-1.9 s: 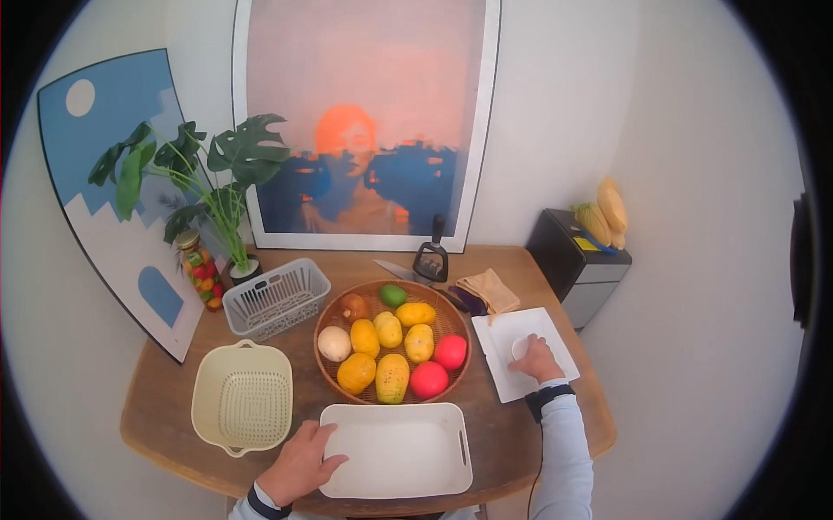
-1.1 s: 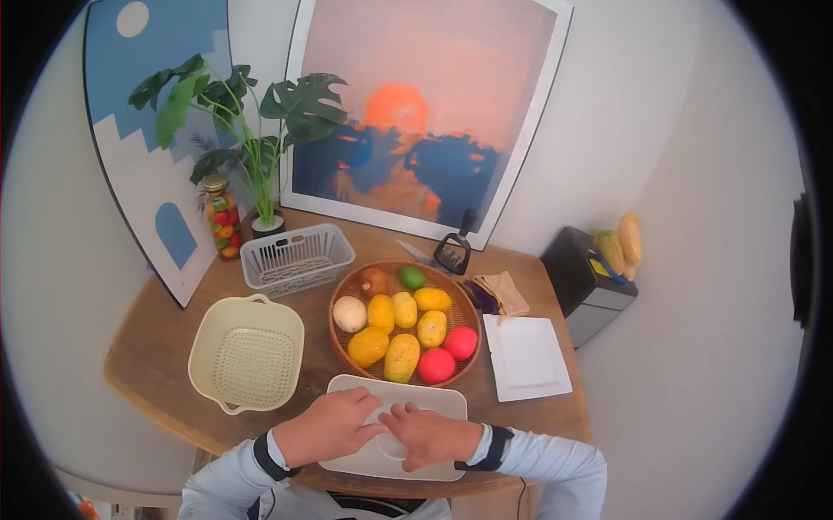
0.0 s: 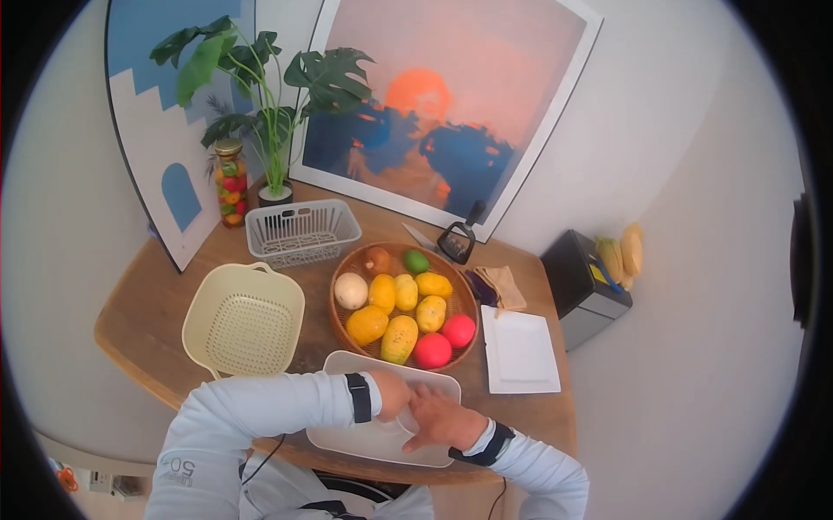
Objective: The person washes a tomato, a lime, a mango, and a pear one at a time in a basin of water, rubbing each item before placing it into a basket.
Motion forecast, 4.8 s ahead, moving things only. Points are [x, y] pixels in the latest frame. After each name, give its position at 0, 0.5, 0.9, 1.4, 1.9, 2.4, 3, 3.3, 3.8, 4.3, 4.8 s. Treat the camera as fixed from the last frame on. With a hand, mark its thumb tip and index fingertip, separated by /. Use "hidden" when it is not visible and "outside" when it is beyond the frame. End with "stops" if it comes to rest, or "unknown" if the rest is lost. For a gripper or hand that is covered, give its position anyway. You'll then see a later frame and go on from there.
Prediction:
small white bowl: [409, 417] [404, 414] [401, 415] [402, 423] [386, 426] [380, 433] [392, 416] [410, 406] [418, 405] [391, 416] [378, 428]
small white bowl: hidden [383, 423] [380, 426] [377, 423] [382, 434] [375, 440] [380, 432] [380, 427] [381, 428] [373, 430] [373, 434]
left hand: [385, 414]/[390, 407] [389, 416]/[391, 403] [389, 419]/[377, 406] [380, 401]/[379, 396] [386, 397]/[384, 392] [378, 425]/[378, 410] [376, 405]/[380, 398] [370, 408]/[372, 394] [375, 415]/[378, 401] [372, 405]/[373, 397] [378, 414]/[375, 401]
right hand: [409, 449]/[409, 397] [400, 448]/[406, 389] [397, 448]/[398, 389] [405, 412]/[410, 404] [394, 413]/[397, 409] [396, 422]/[397, 418] [404, 413]/[410, 418] [430, 404]/[430, 403] [431, 408]/[431, 410] [394, 422]/[401, 407] [386, 422]/[389, 411]

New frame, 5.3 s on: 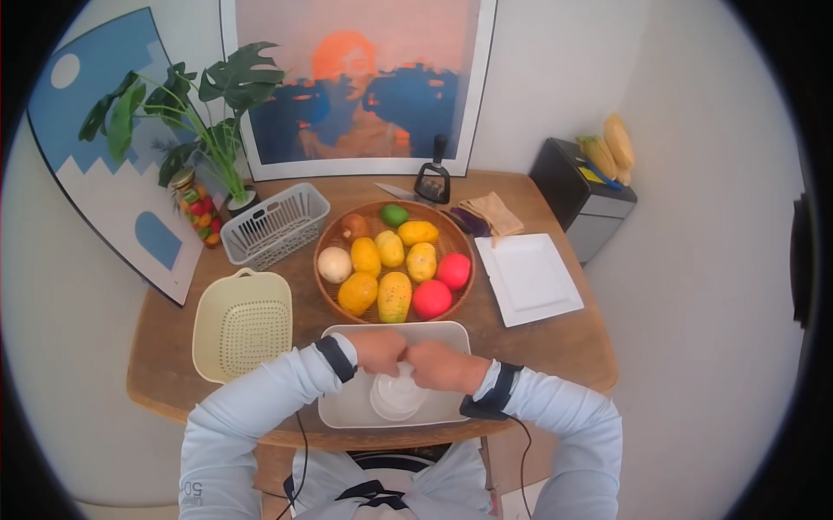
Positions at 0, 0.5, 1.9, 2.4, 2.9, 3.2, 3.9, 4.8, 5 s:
small white bowl: [405, 387] [405, 391] [405, 381] [397, 374] [424, 369] [422, 370] [424, 363] [396, 378] [385, 383]
small white bowl: [393, 399] [396, 401] [383, 396] [379, 394] [384, 395] [383, 395] [380, 396] stops
left hand: [390, 374]/[386, 367] [390, 375]/[395, 372] [394, 359]/[391, 360] [377, 360]/[378, 360] [391, 366]/[390, 368] [390, 366]/[388, 368] [384, 366]/[383, 368] [380, 361]/[379, 362] [380, 359]/[380, 358]
right hand: [419, 373]/[400, 366] [420, 374]/[401, 368] [409, 369]/[419, 364] [408, 362]/[415, 362] [440, 353]/[442, 354] [427, 358]/[436, 357] [440, 347]/[440, 348] [389, 387]/[405, 374] [388, 376]/[404, 368]

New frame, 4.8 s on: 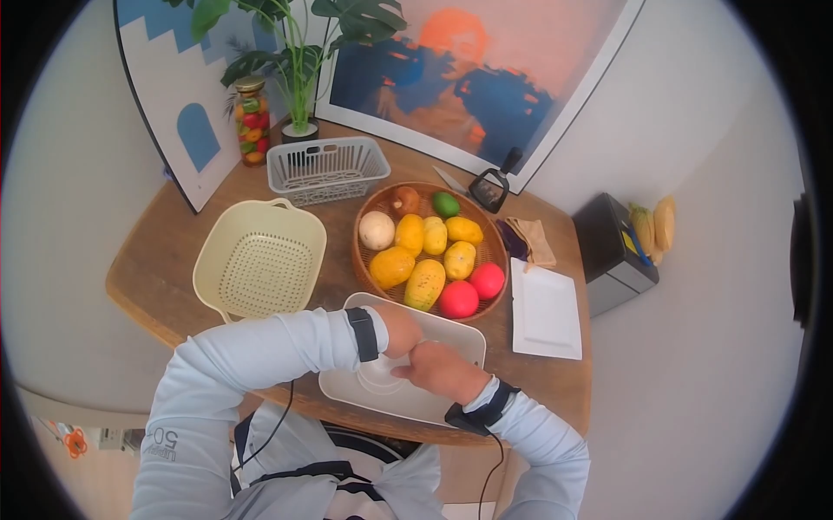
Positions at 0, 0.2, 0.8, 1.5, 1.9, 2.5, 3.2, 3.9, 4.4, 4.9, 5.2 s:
small white bowl: [404, 365] [391, 366] [436, 359] [432, 362] [432, 371] [399, 374] [412, 365] [414, 364] [407, 371] stops
small white bowl: [379, 374] [378, 374] [379, 375] [425, 369] hidden hidden [407, 374] [407, 373] hidden hidden hidden
left hand: [395, 344]/[392, 344] [397, 342]/[396, 341] [394, 356]/[391, 353] [410, 342]/[405, 345] [416, 354]/[416, 350] [402, 350]/[402, 348] [406, 345]/[406, 343] [402, 351]/[402, 339] [399, 345]/[398, 343] [408, 345]/[410, 342] [403, 349]/[404, 348]
right hand: [395, 373]/[412, 364] [398, 361]/[414, 358] [464, 351]/[464, 352] [455, 345]/[457, 346] [434, 368]/[437, 345] [403, 365]/[410, 358] [434, 356]/[429, 348] [444, 355]/[441, 341] [424, 365]/[433, 361] [421, 364]/[431, 354] [413, 364]/[428, 359]

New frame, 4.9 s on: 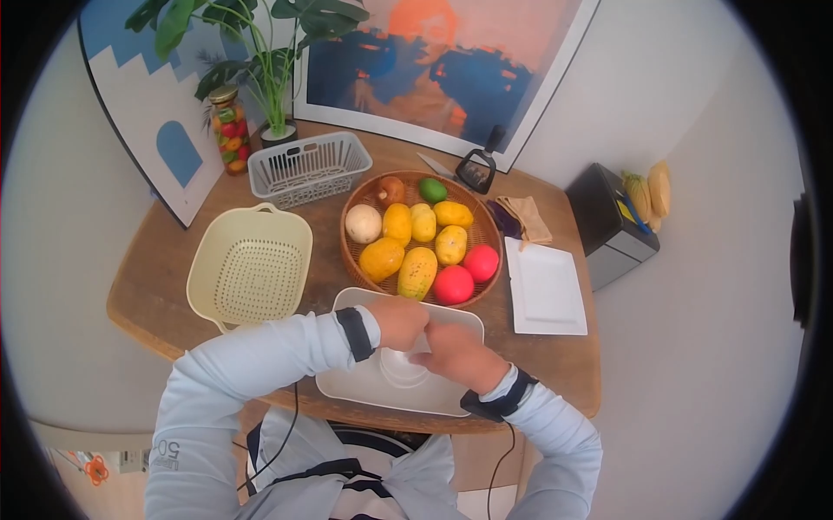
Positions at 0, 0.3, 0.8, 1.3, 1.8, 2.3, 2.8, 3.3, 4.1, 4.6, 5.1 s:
right hand: [419, 354]/[428, 343] [411, 355]/[427, 348] [424, 362]/[434, 360] [431, 350]/[439, 351] [416, 353]/[423, 341] [419, 349]/[425, 349] [425, 347]/[432, 344] [423, 364]/[436, 367] [419, 357]/[431, 353] [414, 353]/[428, 356] [419, 355]/[433, 361]

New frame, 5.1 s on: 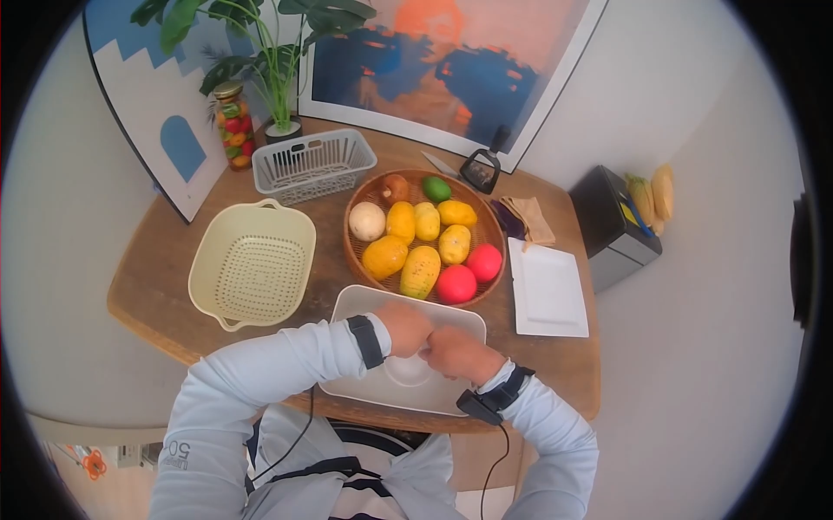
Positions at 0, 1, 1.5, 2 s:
right hand: [421, 354]/[435, 360] [423, 361]/[432, 353] [412, 380]/[418, 341] [425, 380]/[439, 351]

